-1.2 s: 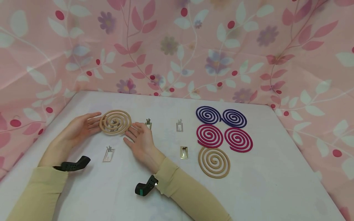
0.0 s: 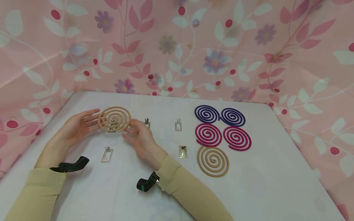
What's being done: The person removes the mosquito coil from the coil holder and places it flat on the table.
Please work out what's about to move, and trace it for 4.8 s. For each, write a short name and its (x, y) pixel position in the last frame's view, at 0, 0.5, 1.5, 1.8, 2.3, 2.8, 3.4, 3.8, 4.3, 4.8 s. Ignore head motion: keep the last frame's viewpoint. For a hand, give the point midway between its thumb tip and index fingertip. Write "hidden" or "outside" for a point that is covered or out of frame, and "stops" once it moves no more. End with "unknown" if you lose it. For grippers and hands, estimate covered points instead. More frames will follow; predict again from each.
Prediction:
beige spiral mosquito coil: (114, 119) (118, 117) (143, 123) (155, 126) (173, 134) (190, 138) (203, 145) (211, 149) (222, 149) (239, 153)
left hand: (93, 111) (96, 109) (124, 116) (135, 120) (154, 129) (172, 135) (185, 143) (194, 147) (209, 148) (226, 148)
right hand: (128, 121) (135, 116) (158, 119) (171, 122) (189, 130) (205, 131) (217, 139) (225, 143) (236, 143) (252, 145)

